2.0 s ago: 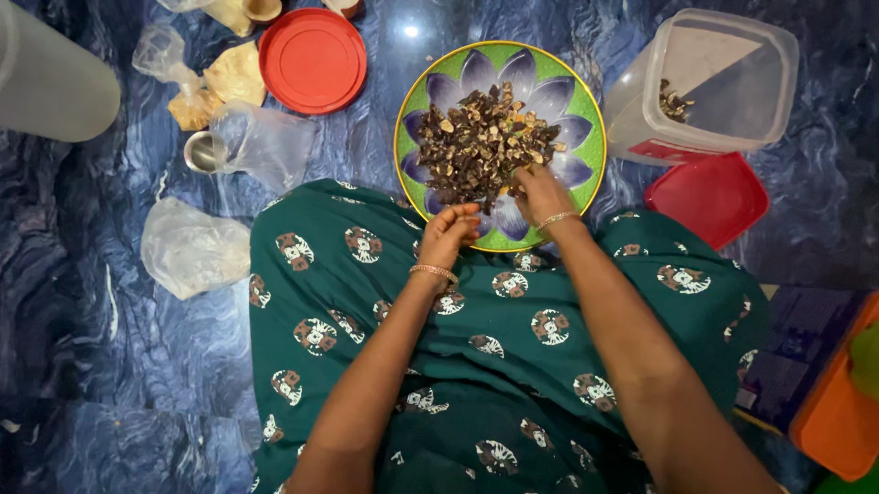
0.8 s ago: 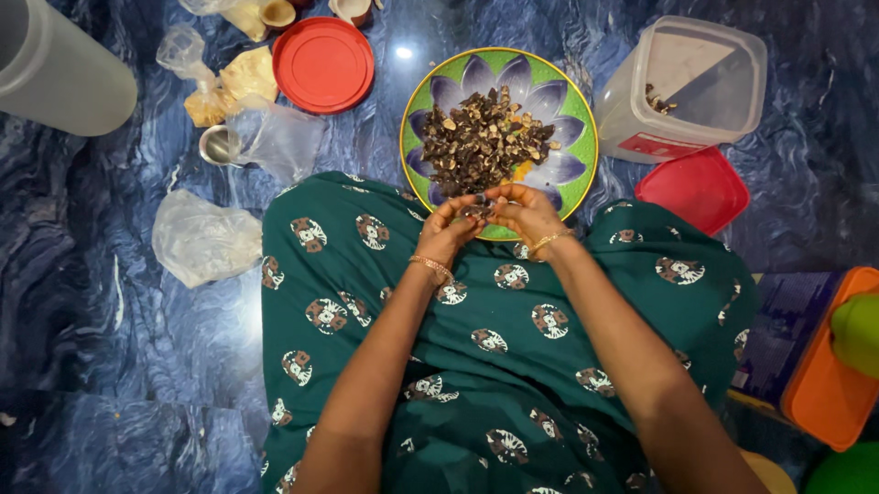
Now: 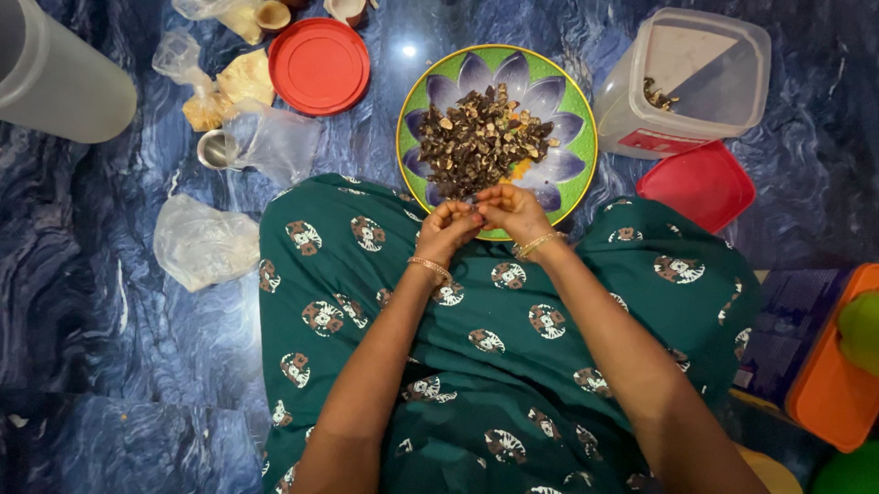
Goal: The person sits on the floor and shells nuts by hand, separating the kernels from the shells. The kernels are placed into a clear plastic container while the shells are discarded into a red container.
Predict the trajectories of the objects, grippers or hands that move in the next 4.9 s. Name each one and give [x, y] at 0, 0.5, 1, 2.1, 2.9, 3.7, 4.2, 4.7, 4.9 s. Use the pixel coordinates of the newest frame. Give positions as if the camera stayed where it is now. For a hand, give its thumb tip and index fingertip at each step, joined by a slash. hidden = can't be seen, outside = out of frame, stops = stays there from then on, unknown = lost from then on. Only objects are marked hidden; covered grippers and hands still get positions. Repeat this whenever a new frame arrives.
small bunch of dark nut pieces: [472, 206] [473, 204] [473, 206] [473, 215] [473, 217] [480, 216] [541, 168] hidden hidden
right hand: [484, 208]/[479, 198] [484, 208]/[484, 200] [480, 209]/[478, 203] [477, 211]/[475, 208] [478, 202]/[484, 202] [485, 203]/[486, 196] [546, 161]/[540, 151] [760, 93]/[716, 68] [649, 103]/[631, 89]

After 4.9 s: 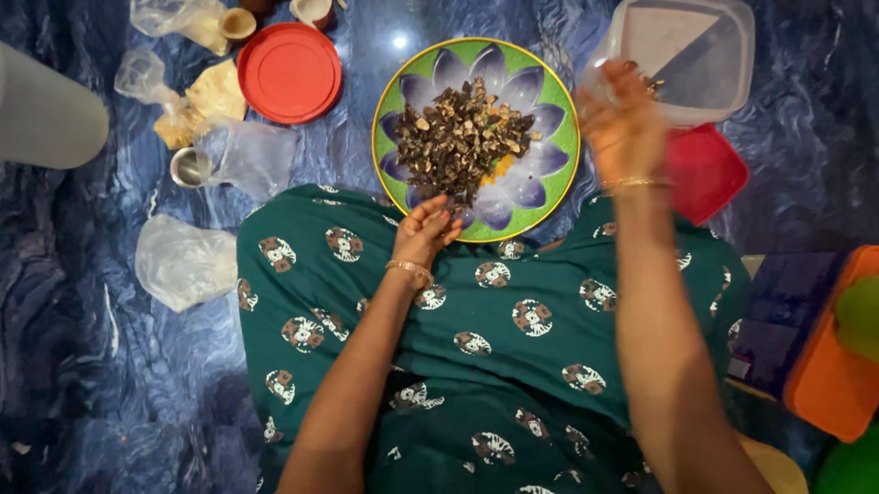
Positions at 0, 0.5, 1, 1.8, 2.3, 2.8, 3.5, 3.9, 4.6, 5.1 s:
left hand: [445, 215]/[444, 201] [445, 212]/[447, 208] [451, 216]/[450, 207] [430, 204]/[445, 197] [430, 200]/[449, 195] [449, 211]/[444, 196] [440, 211]/[448, 209] [438, 210]/[446, 211] [446, 218]/[444, 205] [441, 208]/[444, 195]
right hand: [630, 90]/[611, 74] [460, 211]/[456, 203] [458, 209]/[453, 204] [664, 99]/[670, 77] [487, 195]/[475, 170] [454, 201]/[448, 191] [458, 213]/[453, 205] [457, 223]/[451, 209] [462, 215]/[462, 185] [473, 202]/[464, 193]

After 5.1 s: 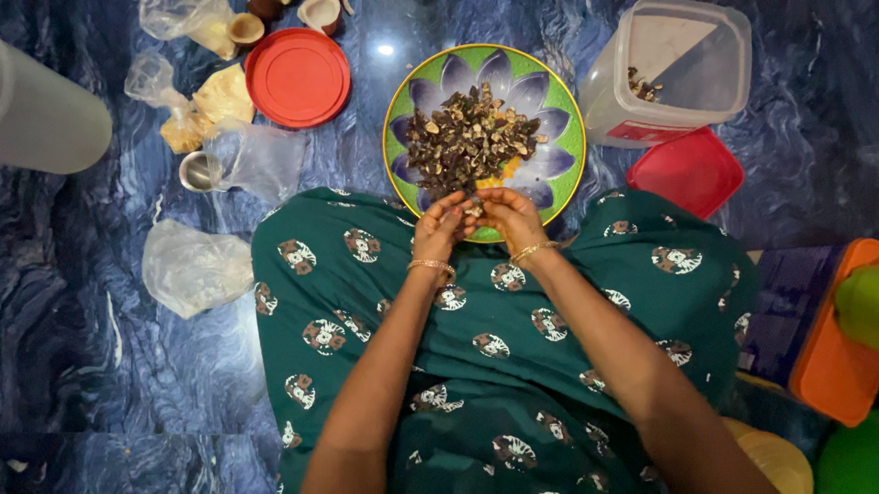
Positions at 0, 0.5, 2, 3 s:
green plate with purple flower pattern: [483, 143] [483, 143] [464, 128] [510, 104]
clear square plastic container: [668, 74] [668, 74] [668, 74] [570, 43]
small bunch of dark nut pieces: [474, 207] [630, 107] hidden hidden
left hand: [457, 209]/[460, 196] [441, 185]/[439, 175] [388, 178]/[399, 185] [450, 163]/[461, 175]
right hand: [489, 203]/[480, 194] [661, 82]/[646, 78] [636, 110]/[672, 65] [555, 152]/[551, 138]

